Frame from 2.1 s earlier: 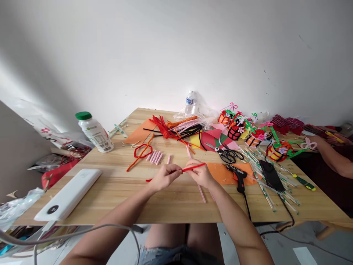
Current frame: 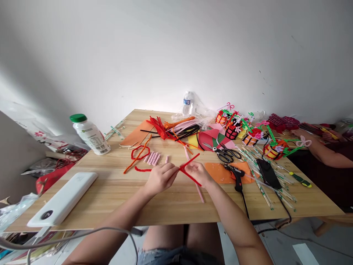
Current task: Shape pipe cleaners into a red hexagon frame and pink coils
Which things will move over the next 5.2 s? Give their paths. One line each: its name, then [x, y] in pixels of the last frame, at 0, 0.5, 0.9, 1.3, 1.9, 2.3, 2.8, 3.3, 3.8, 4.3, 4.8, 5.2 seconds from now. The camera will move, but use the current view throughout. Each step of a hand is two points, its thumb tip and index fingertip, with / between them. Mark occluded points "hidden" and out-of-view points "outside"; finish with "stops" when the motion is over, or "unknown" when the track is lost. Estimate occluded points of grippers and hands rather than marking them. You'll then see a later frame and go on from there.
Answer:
twisted red pipe cleaners: [172, 169] [173, 170] [171, 171] [174, 177] [172, 170] [173, 178] [169, 171] [167, 172] [169, 176] [168, 171] [164, 175] [163, 174]
left hand: [177, 172]/[179, 170] [178, 171]/[178, 173] [176, 172]/[180, 171] [175, 177]/[173, 181] [176, 172]/[181, 168] [179, 173]/[176, 181] [177, 173]/[181, 170] [178, 173]/[182, 169] [179, 174]/[179, 180] [177, 174]/[182, 171] [178, 177]/[180, 176] [178, 173]/[181, 172]
right hand: [184, 165]/[181, 169] [186, 168]/[184, 167] [181, 171]/[180, 170] [180, 177]/[178, 177] [184, 166]/[184, 159] [182, 177]/[177, 179] [182, 167]/[180, 170] [181, 172]/[180, 174] [182, 175]/[179, 177] [185, 168]/[182, 172] [180, 179]/[186, 180] [184, 170]/[186, 173]

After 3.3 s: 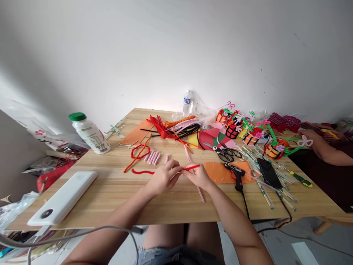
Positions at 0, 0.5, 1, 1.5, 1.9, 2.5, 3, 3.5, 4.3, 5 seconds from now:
twisted red pipe cleaners: [168, 172] [170, 175] [168, 171] [164, 174] [163, 173] [161, 174] [164, 174] [162, 172] [165, 174] [166, 172]
left hand: [178, 172]/[183, 168] [180, 174]/[179, 180] [177, 174]/[182, 170] [178, 177]/[181, 175] [178, 172]/[181, 171] [178, 174]/[181, 172] [176, 173]/[177, 179] [177, 172]/[181, 168] [180, 174]/[180, 178] [178, 172]/[180, 172]
right hand: [181, 171]/[180, 173] [182, 174]/[179, 176] [185, 167]/[182, 171] [180, 178]/[186, 180] [184, 169]/[186, 172] [183, 173]/[184, 179] [184, 172]/[180, 174] [183, 168]/[182, 172] [186, 170]/[183, 171] [184, 170]/[186, 169]

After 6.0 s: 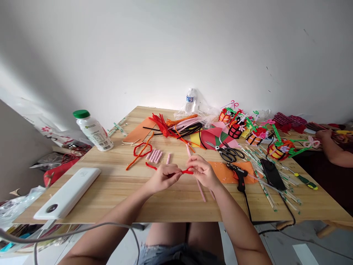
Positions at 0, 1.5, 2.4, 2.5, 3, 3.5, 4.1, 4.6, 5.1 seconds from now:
twisted red pipe cleaners: [169, 172] [160, 170] [161, 174] [163, 171] [162, 171] [162, 174] [161, 171] [175, 168] [134, 158]
pair of long pink pipe cleaners: [197, 180] [197, 180] [197, 180] [197, 180] [197, 180] [197, 180] [197, 180] [197, 180] [196, 173]
left hand: [182, 174]/[182, 178] [179, 172]/[183, 170] [181, 174]/[183, 176] [181, 174]/[183, 174] [180, 171]/[181, 173] [182, 174]/[179, 182] [180, 172]/[180, 175] [176, 170]/[178, 173] [145, 150]/[144, 148]
right hand: [189, 170]/[186, 168] [185, 167]/[185, 174] [188, 171]/[183, 167] [186, 171]/[182, 169] [186, 167]/[184, 165] [186, 175]/[181, 174] [185, 171]/[184, 172] [193, 161]/[193, 162] [194, 169]/[194, 171]

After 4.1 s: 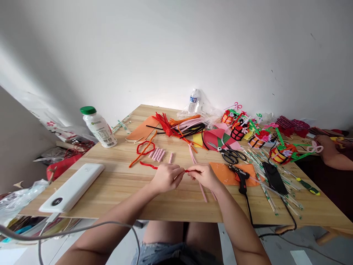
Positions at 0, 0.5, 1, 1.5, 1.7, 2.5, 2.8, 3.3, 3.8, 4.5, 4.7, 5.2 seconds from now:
twisted red pipe cleaners: [165, 170] [179, 168] [137, 155] [134, 158] stops
pair of long pink pipe cleaners: [196, 164] [196, 164] [198, 173] [199, 173] [194, 175] [187, 176] [188, 173] [186, 173] [185, 172] [186, 172] [186, 173] [182, 166]
left hand: [183, 172]/[182, 175] [179, 170]/[181, 172] [148, 149]/[147, 146] [185, 173]/[186, 176] [185, 167]/[187, 169] [169, 150]/[171, 150] [165, 146]/[166, 147] [164, 145]/[164, 148] [162, 144]/[163, 146] [183, 174]/[186, 173] [183, 174]/[184, 176] [182, 169]/[179, 171]
right hand: [187, 171]/[186, 172] [196, 161]/[195, 162] [196, 170]/[196, 171] [197, 172]/[195, 169] [192, 173]/[189, 168] [188, 179]/[181, 177] [185, 173]/[180, 173] [183, 173]/[183, 177] [184, 172]/[183, 177] [186, 175]/[187, 180] [187, 173]/[188, 179] [188, 169]/[185, 166]

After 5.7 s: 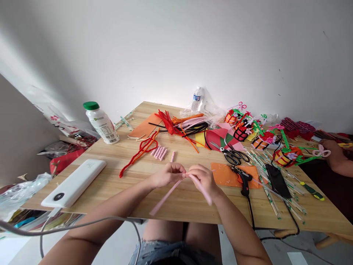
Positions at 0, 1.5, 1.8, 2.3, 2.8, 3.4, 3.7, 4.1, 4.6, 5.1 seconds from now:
pair of long pink pipe cleaners: [185, 175] [185, 170] [185, 167] [184, 177] [187, 174] [186, 170] [186, 169] [189, 173] [186, 176] [192, 171]
left hand: [186, 177]/[184, 178] [183, 170]/[184, 171] [183, 169]/[185, 168] [185, 177]/[182, 179] [184, 174]/[187, 175] [186, 172]/[184, 175] [183, 172]/[187, 171] [187, 176]/[188, 180] [186, 170]/[181, 180] [184, 178]/[191, 169]

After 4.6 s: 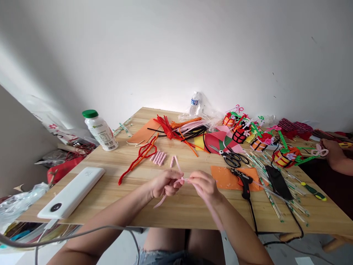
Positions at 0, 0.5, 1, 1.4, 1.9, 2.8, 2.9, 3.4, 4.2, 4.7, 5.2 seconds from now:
pair of long pink pipe cleaners: [185, 180] [191, 176] [188, 172] [190, 175] [188, 173] [191, 174] [192, 174] [189, 176] [190, 177] [188, 174] [190, 174]
left hand: [185, 174]/[181, 185] [183, 183]/[190, 173] [181, 169]/[180, 183] [184, 178]/[186, 173] [180, 173]/[176, 182] [179, 179]/[188, 175] [181, 177]/[189, 174] [182, 176]/[183, 179] [184, 191]/[185, 186] [183, 172]/[181, 178] [177, 180]/[183, 179]
right hand: [191, 182]/[188, 182] [195, 174]/[196, 177] [196, 175]/[195, 175] [194, 175]/[196, 178] [195, 174]/[195, 176] [197, 175]/[198, 177] [197, 175]/[198, 177] [193, 176]/[194, 178] [196, 176]/[198, 178] [193, 175]/[195, 178] [197, 173]/[199, 175]

